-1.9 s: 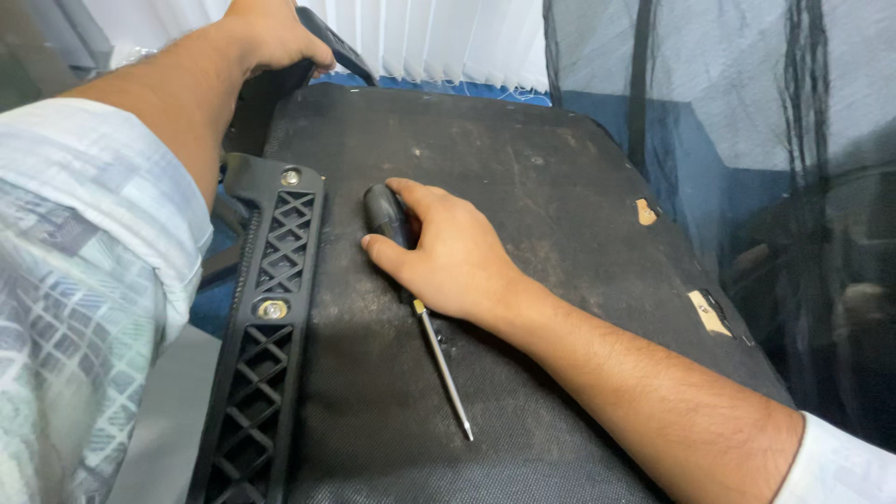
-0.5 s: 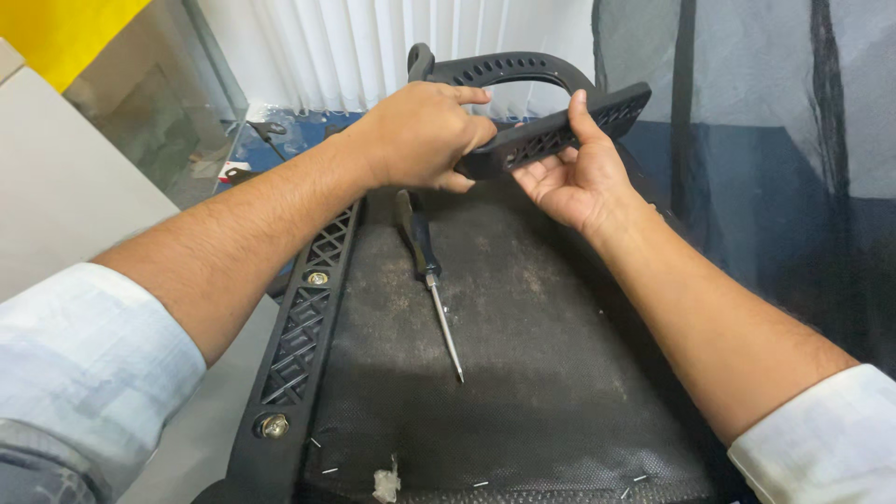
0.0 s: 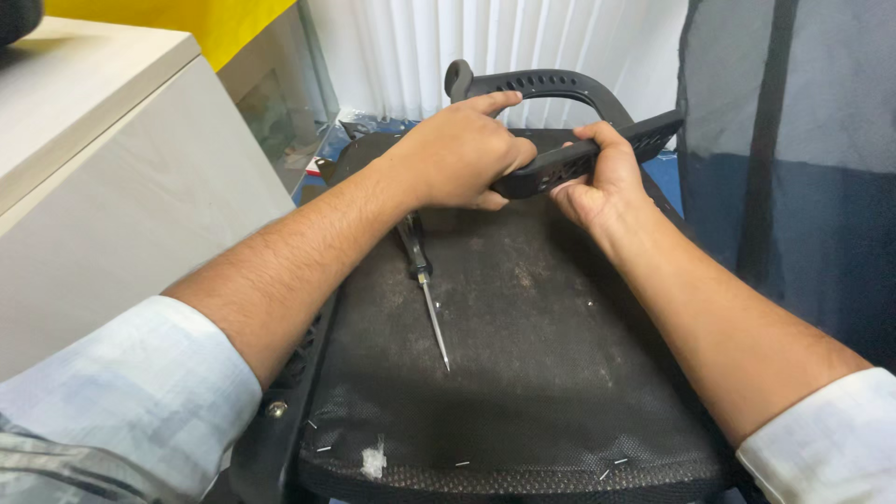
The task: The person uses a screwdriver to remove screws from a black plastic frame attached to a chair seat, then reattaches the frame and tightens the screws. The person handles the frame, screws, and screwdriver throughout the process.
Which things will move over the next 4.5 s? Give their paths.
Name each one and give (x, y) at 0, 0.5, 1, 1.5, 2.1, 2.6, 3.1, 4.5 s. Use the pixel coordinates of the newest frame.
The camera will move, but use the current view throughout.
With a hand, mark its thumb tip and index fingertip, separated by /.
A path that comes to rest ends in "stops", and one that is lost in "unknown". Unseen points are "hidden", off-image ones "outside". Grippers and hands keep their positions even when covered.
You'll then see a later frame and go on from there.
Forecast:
black plastic armrest frame: (574, 158) (587, 158) (682, 118) (735, 75) (743, 40) (749, 124) (732, 224) (717, 263)
left hand: (496, 202)/(498, 172) (523, 138)/(500, 98) (576, 160)/(534, 121) (629, 161)/(610, 132) (728, 215)/(707, 211) (692, 262)/(689, 246) (695, 272)/(694, 256) (708, 443)/(734, 368)
right hand: (577, 128)/(583, 138) (599, 120)/(605, 131) (681, 68)/(689, 86) outside/(742, 4) (734, 21)/(720, 35) (733, 107)/(729, 130) (717, 200)/(714, 224) (702, 240)/(692, 272)

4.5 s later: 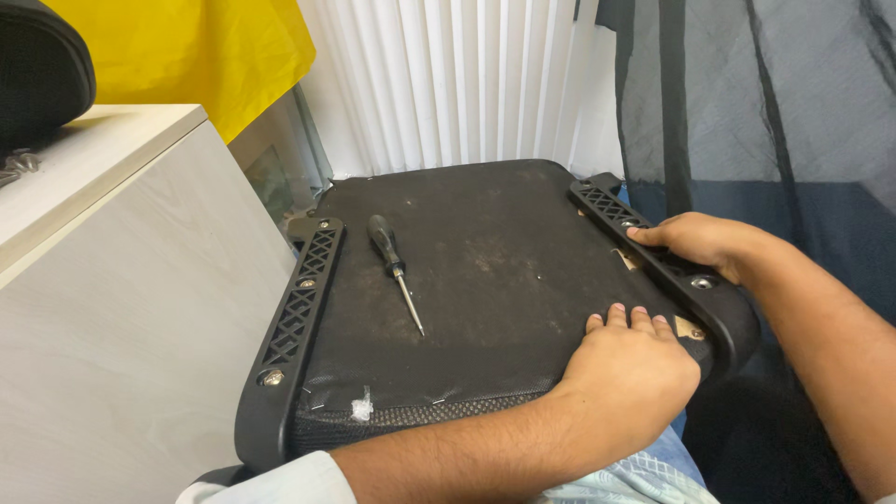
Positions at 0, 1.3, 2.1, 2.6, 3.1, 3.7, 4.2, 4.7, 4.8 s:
black plastic armrest frame: (651, 252) (656, 273) (640, 278) (645, 278) (645, 280) (650, 273) (677, 299) (679, 309) (670, 310)
left hand: (651, 386)/(660, 319) (642, 277)/(612, 268) (657, 301)/(598, 242) (674, 307)/(604, 238) (679, 315)/(584, 221) (667, 302)/(605, 236) (661, 293)/(691, 259) (679, 358)/(702, 294) (673, 363)/(695, 297)
right hand: (633, 234)/(635, 264) (662, 246)/(659, 266) (667, 277)/(689, 301) (589, 229)/(625, 217) (587, 236)/(621, 215) (628, 240)/(643, 247) (671, 243)/(661, 249) (663, 244)/(657, 253) (660, 247)/(654, 256)

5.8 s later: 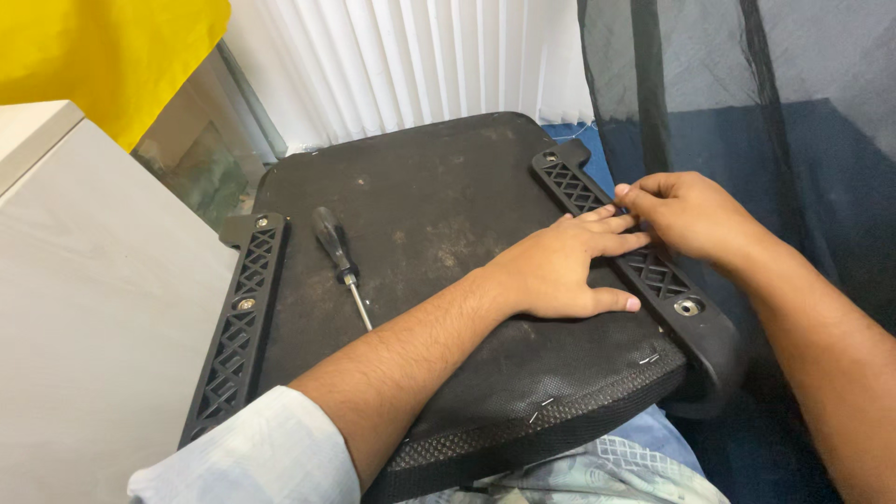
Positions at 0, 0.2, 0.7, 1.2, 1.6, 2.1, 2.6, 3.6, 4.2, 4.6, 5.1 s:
black plastic armrest frame: (647, 266) (638, 251) (640, 249) (639, 253) (637, 253) (638, 256) (636, 255) (636, 268) (640, 263) (635, 266) (632, 267)
left hand: (631, 308)/(645, 237) (626, 290)/(607, 253) (738, 353)/(600, 235) (735, 393)/(600, 253) (719, 396)/(603, 257) (605, 256)/(625, 157) (582, 246)/(611, 195) (595, 274)/(613, 208) (609, 273)/(611, 209) (603, 281)/(615, 209) (595, 281)/(607, 214)
right hand: (623, 193)/(627, 216) (616, 210)/(619, 221) (619, 198)/(599, 233) (617, 191)/(605, 190) (616, 208)/(603, 192) (638, 211)/(620, 204) (639, 211)/(622, 213) (639, 216)/(626, 214) (641, 211)/(627, 216) (641, 211)/(628, 213) (643, 229)/(629, 220)

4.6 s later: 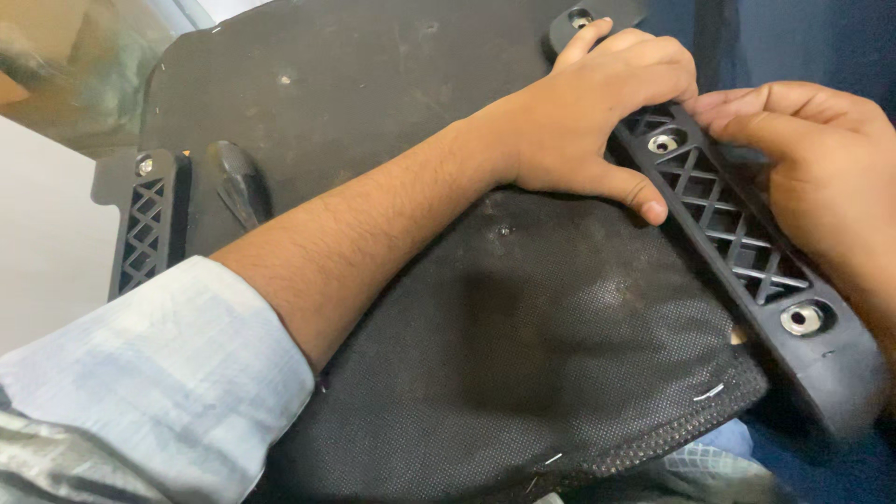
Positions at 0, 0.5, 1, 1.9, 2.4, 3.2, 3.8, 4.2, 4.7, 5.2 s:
left hand: (656, 228)/(687, 110) (644, 229)/(673, 121) (641, 232)/(686, 120) (644, 222)/(676, 120) (644, 204)/(671, 108) (647, 222)/(664, 120) (650, 218)/(668, 120) (650, 223)/(669, 123) stops
right hand: (729, 111)/(706, 115) (728, 143)/(707, 128) (719, 146)/(698, 134) (736, 146)/(697, 183) (743, 155)/(704, 189) (737, 178)/(695, 215) (711, 175)/(686, 148) (720, 178)/(690, 143) (710, 183)/(683, 141) (708, 183)/(684, 141)

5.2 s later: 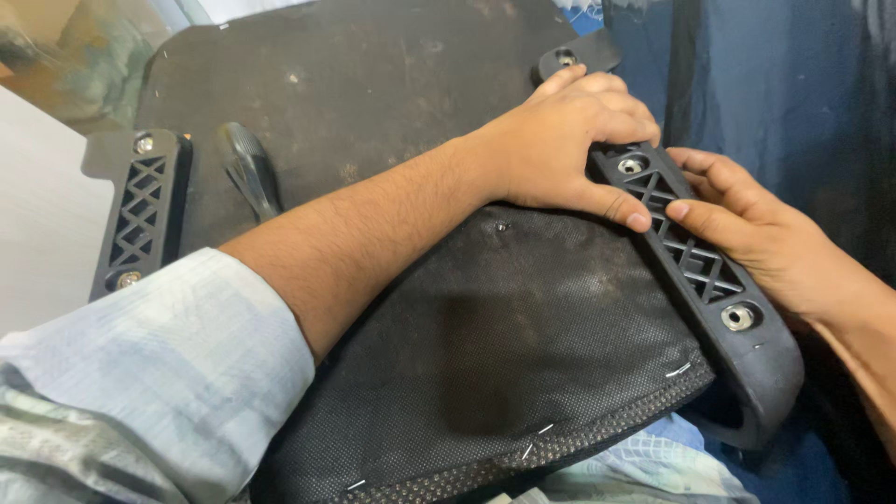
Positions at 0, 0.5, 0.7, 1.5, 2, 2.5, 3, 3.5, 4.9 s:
black plastic armrest frame: (672, 228) (676, 226) (673, 216) (667, 189) (677, 188) (672, 158) (684, 168) stops
left hand: (639, 234)/(645, 152) (639, 233)/(655, 134) (638, 225)/(657, 129) (615, 190)/(576, 131) (422, 99)/(390, 69) (361, 85)/(335, 74) (263, 59)/(240, 56) outside outside
right hand: (682, 206)/(662, 168) (665, 101)/(659, 24) (620, 18)/outside (593, 56)/(584, 34) (593, 61)/(584, 51) (601, 65)/(595, 43) (510, 46)/(523, 21) (162, 170)/(179, 123) (167, 202)/(184, 167)

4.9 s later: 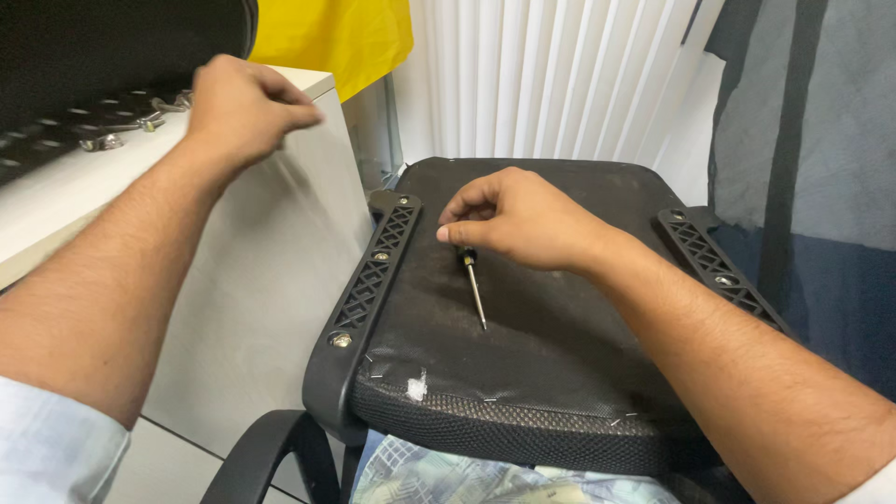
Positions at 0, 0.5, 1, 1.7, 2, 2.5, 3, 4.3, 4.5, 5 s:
black plastic armrest frame: (725, 284) (725, 284) (725, 284) (802, 369) (803, 384) (787, 385) (783, 385) (788, 358) stops
small metal screw: hidden hidden (640, 210) hidden hidden hidden hidden (819, 407) (815, 408) (804, 412)
left hand: (313, 116)/(306, 111) (525, 181)/(515, 184) (635, 207)/(633, 220) (784, 432)/(848, 360) (791, 436)/(854, 402) (789, 439)/(845, 404) (811, 420)/(841, 375) (796, 418)/(815, 375) (784, 417)/(806, 373) (779, 416)/(801, 370)
right hand: (445, 238)/(447, 226) (523, 212)/(531, 200) (657, 218)/(652, 208) (806, 349)/(781, 361) (792, 317)/(759, 349) (762, 298)/(727, 345) (789, 326)/(759, 328) (845, 395)/(832, 393) (834, 393)/(820, 387) (820, 399)/(812, 389)

